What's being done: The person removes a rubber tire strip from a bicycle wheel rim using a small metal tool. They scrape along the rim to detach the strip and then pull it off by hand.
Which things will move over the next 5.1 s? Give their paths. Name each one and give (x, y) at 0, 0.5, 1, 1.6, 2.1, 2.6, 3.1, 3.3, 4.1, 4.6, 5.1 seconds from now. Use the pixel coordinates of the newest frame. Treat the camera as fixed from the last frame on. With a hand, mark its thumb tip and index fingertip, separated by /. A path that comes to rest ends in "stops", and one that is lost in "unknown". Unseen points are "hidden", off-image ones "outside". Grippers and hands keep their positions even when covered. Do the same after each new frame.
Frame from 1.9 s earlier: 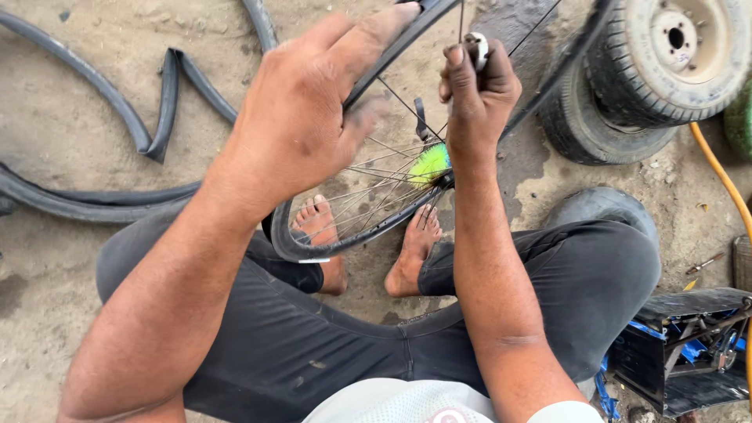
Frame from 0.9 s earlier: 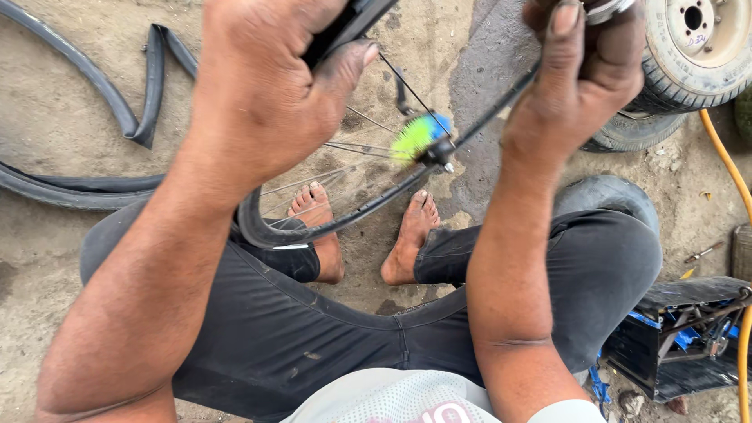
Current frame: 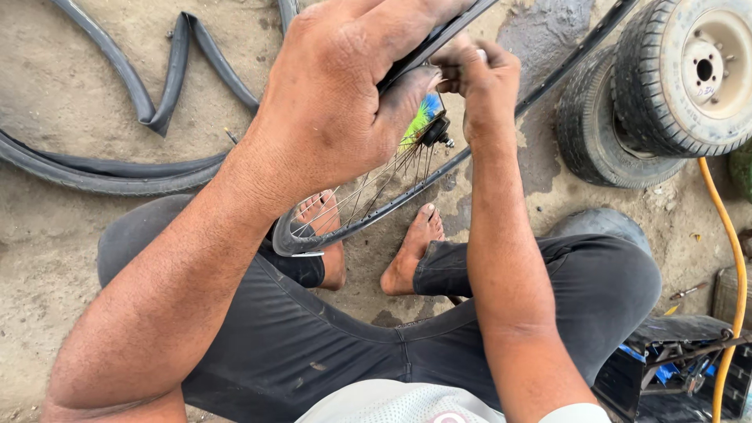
black spoked bicycle wheel: (425, 121) (424, 119) (441, 128) (523, 142) (547, 131) (599, 154) (562, 152) (562, 148) (580, 141) (593, 144) (589, 143)
small round metal spoke wrench: (481, 55) (524, 36) (470, 60) (528, 48) (586, 69) (608, 48) (597, 52) (594, 52) (618, 41) (613, 46) (626, 41)
left hand: (418, 76)/(448, 3) (409, 75)/(446, 5) (407, 111)/(461, 2) (490, 160)/(545, 50) (575, 30)/outside (594, 82)/(648, 4) (548, 78)/(608, 0) (546, 79)/outside (549, 91)/(604, 10) (555, 93)/(615, 9) (547, 90)/(604, 8)
right hand: (462, 37)/(449, 50) (502, 28)/(492, 26) (459, 54)/(442, 62) (547, 54)/(509, 78) (575, 64)/(555, 56) (610, 64)/(582, 30) (583, 52)/(576, 45) (577, 60)/(578, 44) (617, 75)/(620, 28) (577, 51)/(641, 38) (601, 68)/(635, 28)

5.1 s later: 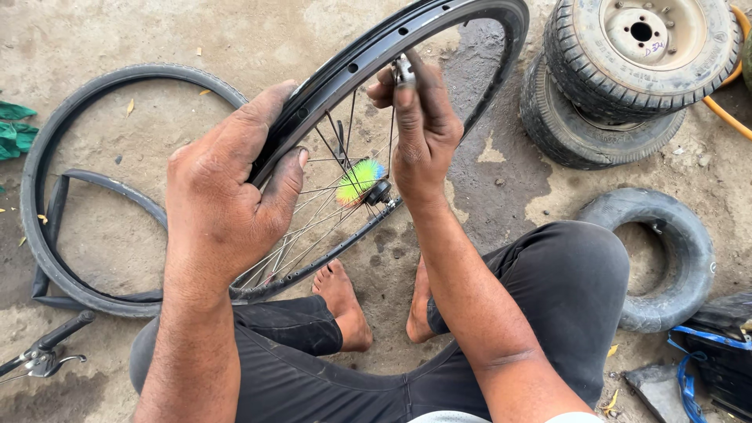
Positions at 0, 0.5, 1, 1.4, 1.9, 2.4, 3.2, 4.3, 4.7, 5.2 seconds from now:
black spoked bicycle wheel: (365, 175) (354, 176) (348, 179) (353, 179) (346, 187) (344, 189) (339, 193) (281, 211) (277, 202) (262, 219)
small round metal spoke wrench: (403, 71) (401, 73) (397, 74) (399, 85) (393, 92) (405, 89) (405, 90) (415, 65) (392, 50) (397, 73)
left hand: (300, 152)/(287, 87) (299, 156)/(287, 90) (292, 157)/(281, 85) (300, 166)/(290, 97) (280, 163)/(267, 98) (298, 172)/(283, 107) (299, 177)/(282, 110) (261, 171)/(241, 156) (268, 152)/(244, 136) (264, 159)/(226, 103)
right hand: (395, 99)/(407, 58) (392, 96)/(408, 59) (398, 95)/(405, 61) (425, 84)/(411, 70) (373, 108)/(395, 65) (424, 76)/(402, 87) (423, 71)/(409, 70) (431, 66)/(403, 83) (404, 84)/(405, 42) (414, 75)/(407, 67)

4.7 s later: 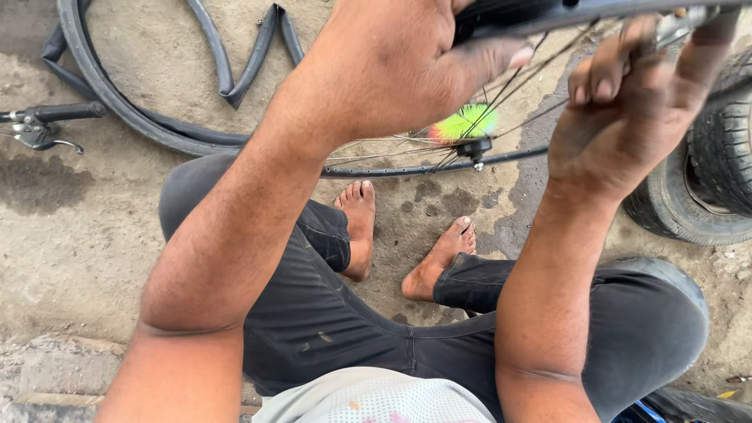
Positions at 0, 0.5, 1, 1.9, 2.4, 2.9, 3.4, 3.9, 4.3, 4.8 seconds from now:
black spoked bicycle wheel: (465, 121) (468, 132) (545, 134) (567, 155) (564, 156) (567, 160) (575, 163) (573, 159) (568, 159) (560, 150)
small round metal spoke wrench: (679, 26) (658, 54) (656, 72) (635, 84) (636, 83) (611, 87) (632, 95) (633, 85) (635, 78) (633, 71)
left hand: (509, 61)/(482, 26) (519, 68)/outside (524, 79)/outside (500, 107)/(550, 27) (514, 108)/(558, 23) (504, 113)/(549, 33) (518, 118)/(565, 33) (516, 112)/(564, 29) (509, 107)/(558, 16) (501, 93)/(544, 6)
right hand: (666, 71)/(695, 25) (683, 67)/(671, 53) (705, 77)/(671, 51) (641, 90)/(657, 51) (676, 95)/(646, 75) (602, 89)/(661, 48) (673, 97)/(639, 84) (652, 97)/(649, 64) (640, 102)/(637, 70) (630, 94)/(648, 67)

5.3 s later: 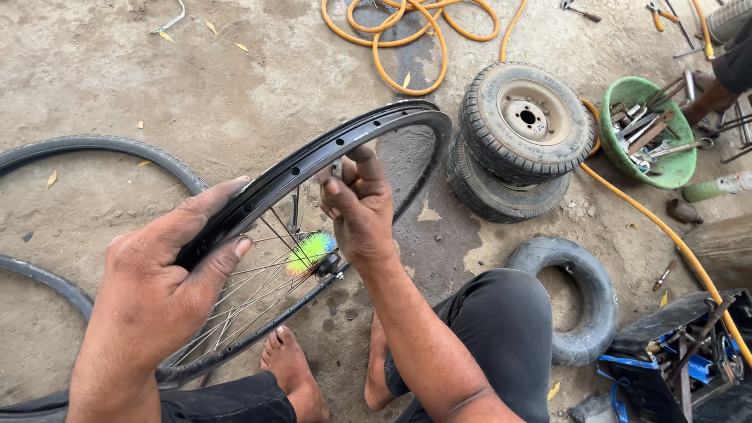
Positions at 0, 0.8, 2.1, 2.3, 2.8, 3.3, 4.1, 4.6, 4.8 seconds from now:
black spoked bicycle wheel: (314, 247) (312, 249) (300, 246) (298, 248) (281, 250) (275, 250) (273, 252) (288, 246) (287, 248)
small round metal spoke wrench: (336, 172) (337, 173) (356, 184) (348, 187) (293, 180) (292, 181) (295, 178) (302, 183) (294, 187)
left hand: (242, 245)/(233, 187) (248, 244)/(236, 185) (243, 234)/(226, 176) (242, 235)/(226, 175) (240, 232)/(221, 176) stops
right hand: (335, 184)/(339, 146) (356, 168)/(339, 159) (330, 177)/(331, 150) (314, 178)/(321, 155) (310, 188)/(303, 174) (287, 201)/(312, 171) (307, 194)/(299, 166) (294, 200)/(304, 166) (290, 206)/(300, 174)

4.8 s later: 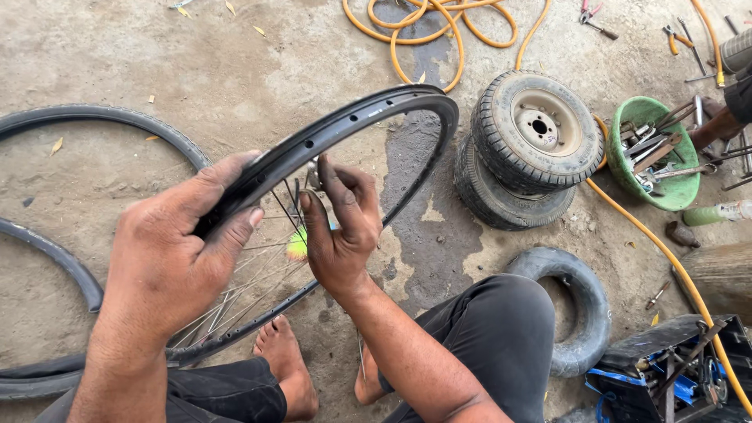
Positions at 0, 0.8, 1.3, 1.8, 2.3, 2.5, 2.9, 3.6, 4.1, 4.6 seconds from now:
black spoked bicycle wheel: (305, 235) (318, 246) (328, 242) (327, 246) (324, 239) (325, 244) stops
small round metal spoke wrench: (315, 176) (332, 189) (325, 190) (331, 201) (322, 182) (332, 191) (320, 178) (318, 178) (328, 179) (322, 187)
left hand: (258, 216)/(247, 156) (271, 237)/(266, 177) (256, 235)/(254, 177) (268, 243)/(263, 182) (263, 226)/(258, 166) (269, 230)/(262, 172) (263, 226)/(256, 169) (263, 222)/(255, 165) (269, 230)/(263, 174) (271, 226)/(262, 171)
right hand: (308, 195)/(323, 164) (357, 188)/(331, 179) (346, 196)/(320, 177) (343, 187)/(316, 171) (322, 198)/(319, 164) (340, 180)/(331, 166) (339, 187)/(326, 174) (334, 186)/(321, 169) (334, 188)/(328, 173) (329, 194)/(329, 166)

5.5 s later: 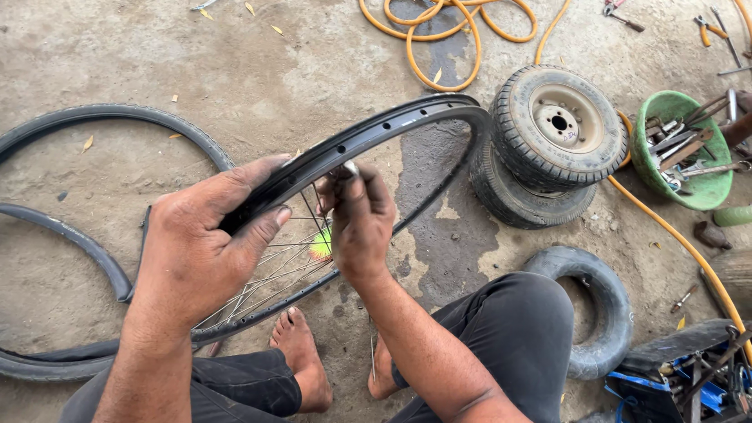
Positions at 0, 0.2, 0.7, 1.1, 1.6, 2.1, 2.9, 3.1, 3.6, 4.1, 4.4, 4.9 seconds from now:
black spoked bicycle wheel: (325, 236) (327, 237) (325, 234) (327, 237) (331, 237) (336, 232) (344, 231) (341, 234) (333, 236) stops
small round metal spoke wrench: (345, 170) (347, 170) (349, 174) (340, 184) (344, 181) (333, 176) (338, 181) (346, 184) (345, 188) (333, 185) (336, 188) (335, 194)
left hand: (287, 216)/(278, 161) (287, 216)/(278, 161) (292, 221)/(283, 165) (291, 224)/(283, 167) (289, 220)/(281, 164) (277, 216)/(271, 161) (281, 222)/(275, 167) (284, 222)/(280, 168) (287, 231)/(282, 173) (275, 226)/(272, 169) (276, 227)/(271, 172) (282, 232)/(278, 175)
right hand: (350, 184)/(350, 164) (363, 176)/(351, 162) (367, 173)/(346, 160) (328, 197)/(347, 143) (364, 174)/(347, 158) (352, 174)/(336, 164) (356, 171)/(338, 158) (365, 170)/(342, 161) (360, 186)/(341, 149) (344, 195)/(330, 166) (351, 178)/(335, 164) (347, 200)/(336, 158)

